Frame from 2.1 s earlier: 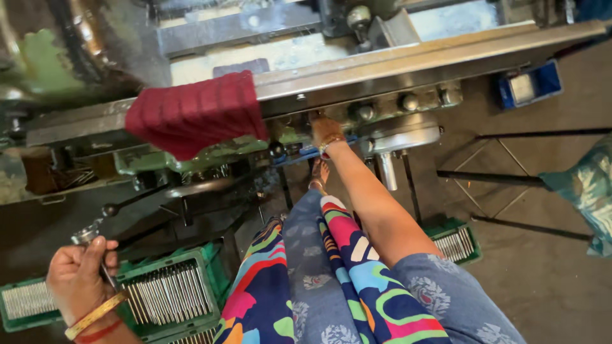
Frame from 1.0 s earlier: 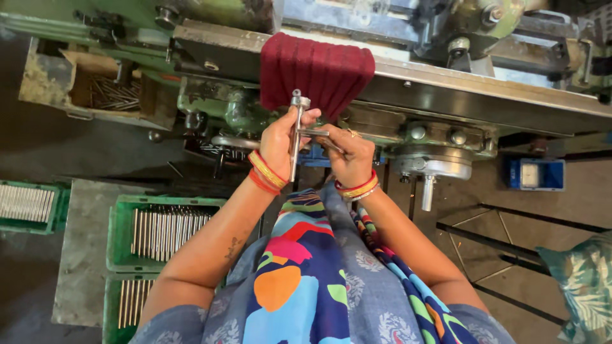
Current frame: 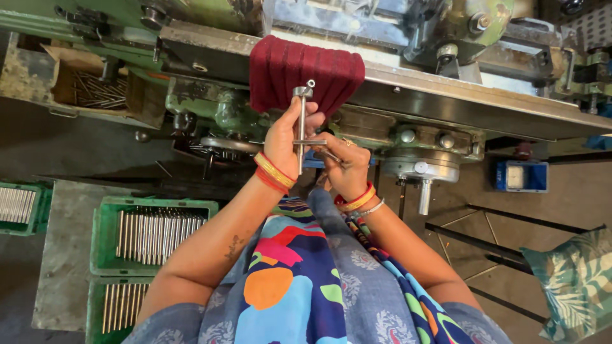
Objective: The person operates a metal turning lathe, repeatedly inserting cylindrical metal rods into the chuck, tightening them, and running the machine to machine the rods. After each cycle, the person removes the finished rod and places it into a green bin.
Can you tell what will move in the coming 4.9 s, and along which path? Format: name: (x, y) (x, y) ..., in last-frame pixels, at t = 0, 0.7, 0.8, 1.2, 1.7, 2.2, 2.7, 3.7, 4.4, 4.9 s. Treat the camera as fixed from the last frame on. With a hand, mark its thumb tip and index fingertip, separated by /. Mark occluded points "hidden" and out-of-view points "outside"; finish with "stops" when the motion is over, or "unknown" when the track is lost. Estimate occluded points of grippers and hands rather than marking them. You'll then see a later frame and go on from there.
steel rod: (301, 136) (282, 131) (265, 137) (139, 180) (166, 201) (202, 177) (220, 190) hidden (277, 138) (226, 172)
metal clamp collar with screw: (303, 91) (264, 92) (241, 98) (96, 154) (133, 177) (186, 150) (204, 163) (225, 167) (276, 137) (254, 165)
flat metal gauge: (311, 142) (298, 147) (283, 151) outside hidden hidden hidden hidden hidden hidden
silver handwheel with handle: (421, 167) (421, 167) (421, 167) (421, 167) (421, 167) (436, 175) (419, 174) (419, 169) stops
left hand: (294, 102)/(308, 111) (261, 101)/(278, 109) (238, 108)/(258, 117) (102, 161)/(117, 163) (147, 176)/(146, 180) (201, 144)/(206, 150) (218, 155)/(220, 160) (241, 163)/(223, 163) (289, 135)/(272, 121) (256, 168)/(246, 151)
right hand: (325, 151)/(317, 140) (309, 150)/(302, 140) (299, 151)/(288, 144) outside (255, 32)/(219, 6) (411, 184)/(416, 187) (406, 171)/(412, 186) (427, 182)/(427, 178) (296, 127)/(295, 135) (266, 159)/(265, 169)

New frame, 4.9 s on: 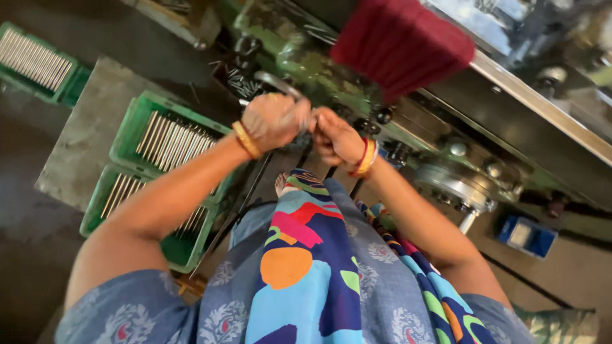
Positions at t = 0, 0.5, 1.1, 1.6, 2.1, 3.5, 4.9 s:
steel rod: (276, 115) (225, 127) (164, 153) hidden hidden hidden hidden
steel rod: hidden hidden hidden hidden (195, 222) (414, 90) outside
metal clamp collar with screw: (309, 118) (293, 82) (318, 107) (325, 111) (330, 103) (395, 101) outside
left hand: (311, 121)/(310, 101) (231, 136)/(226, 121) (165, 151)/(163, 142) (215, 222)/(226, 211) (203, 214)/(209, 208) (400, 106)/(386, 92) outside
right hand: (321, 118)/(316, 127) (320, 87)/(317, 91) (349, 110)/(346, 115) (356, 112)/(355, 118) (361, 100)/(359, 105) (387, 115)/(379, 125) outside

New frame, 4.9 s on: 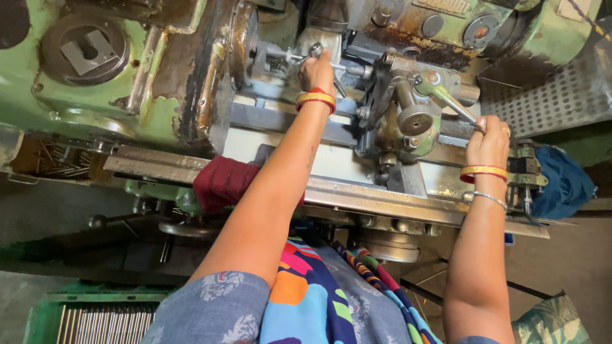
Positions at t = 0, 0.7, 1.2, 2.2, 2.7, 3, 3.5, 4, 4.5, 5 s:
steel rod: (336, 82) (323, 78) (316, 71) (322, 64) (319, 61) (319, 61) (319, 61) hidden hidden hidden
steel rod: (335, 66) (332, 93) (321, 89) (319, 80) (315, 83) (313, 85) (196, 205) (237, 230) (236, 252) (229, 257)
metal clamp collar with screw: (316, 52) (297, 62) (291, 58) (290, 57) (286, 54) (286, 54) hidden hidden hidden hidden
metal clamp collar with screw: (290, 56) hidden hidden hidden hidden hidden (180, 209) (237, 230) (235, 255) (227, 260)
left hand: (327, 42)/(326, 55) (309, 50)/(312, 60) (302, 45)/(306, 56) (292, 37)/(304, 46) (337, 79)/(321, 75) (325, 100)/(305, 68) (196, 204)/(181, 200) (248, 228)/(234, 219) (240, 253)/(231, 247) (232, 261)/(220, 250)
right hand: (480, 121)/(479, 123) (488, 114)/(486, 115) (488, 114)/(485, 118) (481, 124)/(477, 121) (529, 251)/(528, 239) (436, 223)/(433, 217) (290, 218)/(290, 216) (263, 213)/(257, 220) (254, 242)/(255, 253) (247, 243)/(247, 253)

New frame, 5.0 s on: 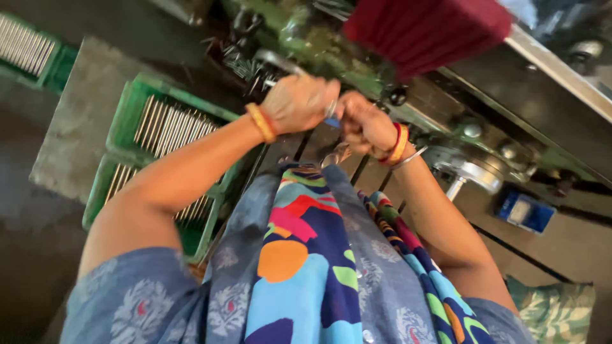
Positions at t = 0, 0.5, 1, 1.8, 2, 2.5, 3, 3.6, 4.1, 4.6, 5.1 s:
steel rod: (332, 109) (299, 100) (144, 122) hidden hidden hidden hidden hidden hidden hidden hidden
steel rod: hidden hidden hidden hidden hidden (178, 208) (214, 108) (153, 130) (163, 121) (174, 110) (179, 119)
metal clamp collar with screw: (334, 109) (336, 72) (400, 99) (388, 79) (384, 79) (342, 65) (224, 82) (153, 126) (165, 117) (176, 108) (179, 118)
left hand: (335, 114)/(331, 95) (309, 106)/(297, 99) (158, 112)/(160, 108) (214, 206)/(224, 194) (220, 198)/(231, 189) (156, 198)/(149, 190) (220, 115)/(205, 99) (160, 127)/(145, 122) (176, 122)/(147, 120) (187, 107)/(171, 111) (183, 117)/(177, 123)
right hand: (352, 103)/(347, 115) (356, 79)/(351, 84) (413, 109)/(411, 113) (402, 91)/(402, 94) (398, 89)/(397, 93) (355, 71)/(353, 76) (243, 78)/(244, 90) (171, 115)/(179, 125) (175, 98)/(173, 110) (181, 118)/(202, 131) (244, 56)/(245, 68)

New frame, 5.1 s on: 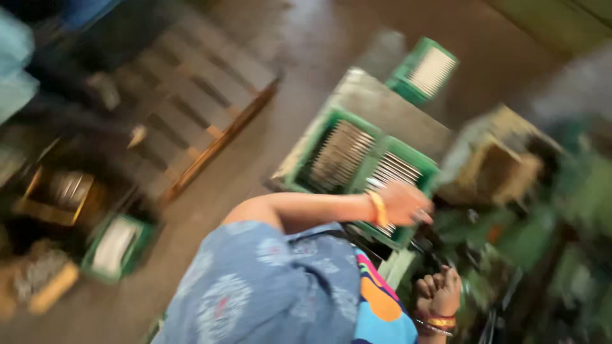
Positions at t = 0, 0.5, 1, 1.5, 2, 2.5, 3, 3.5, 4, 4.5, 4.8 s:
steel rod: (419, 216) (431, 239) (454, 325) outside outside outside outside outside outside outside outside
metal clamp collar with screw: (420, 216) (429, 239) (450, 323) outside outside outside outside outside outside outside outside
left hand: (421, 220)/(415, 213) (414, 243)/(399, 226) (419, 311)/(416, 287) outside outside outside outside outside outside stops
right hand: (456, 269)/(445, 268) outside outside outside outside outside outside outside outside outside outside

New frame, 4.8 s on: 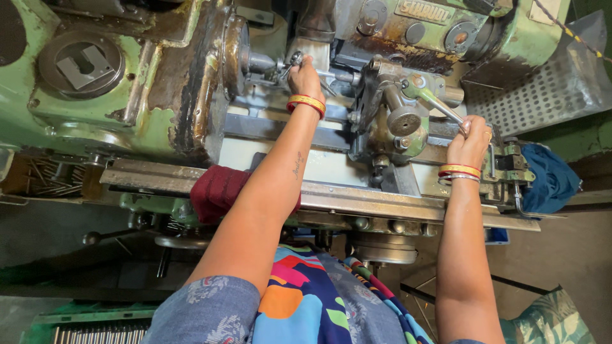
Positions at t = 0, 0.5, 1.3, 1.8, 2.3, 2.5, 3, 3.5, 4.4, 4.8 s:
steel rod: (321, 74) (323, 73) (309, 91) (311, 87) (312, 106) (278, 126) (137, 209) (222, 265) (225, 254) (113, 309)
steel rod: (325, 87) (325, 86) (303, 78) (312, 73) (309, 70) (309, 70) (309, 70) (309, 70) hidden hidden
metal clamp collar with screw: (280, 65) (280, 67) hidden hidden hidden hidden (110, 164) (227, 236) (238, 234) (329, 238)
metal clamp collar with screw: (296, 58) (299, 58) (280, 68) (282, 66) (282, 65) (282, 65) (282, 65) (282, 65) hidden hidden
left hand: (306, 50)/(310, 56) (309, 48)/(313, 57) (286, 53)/(294, 61) (284, 49)/(290, 54) (302, 59)/(302, 69) (337, 103)/(325, 91) (113, 171)/(115, 158) (239, 231)/(227, 220) (258, 226)/(251, 223) (135, 294)/(126, 287)
right hand: (466, 130)/(465, 120) (469, 120)/(464, 122) (467, 121)/(468, 118) (454, 141)/(457, 134) (580, 232)/(582, 223) (451, 226)/(451, 223) (360, 234)/(364, 226) (252, 217)/(248, 222) (261, 222)/(260, 222) (348, 234)/(349, 234)

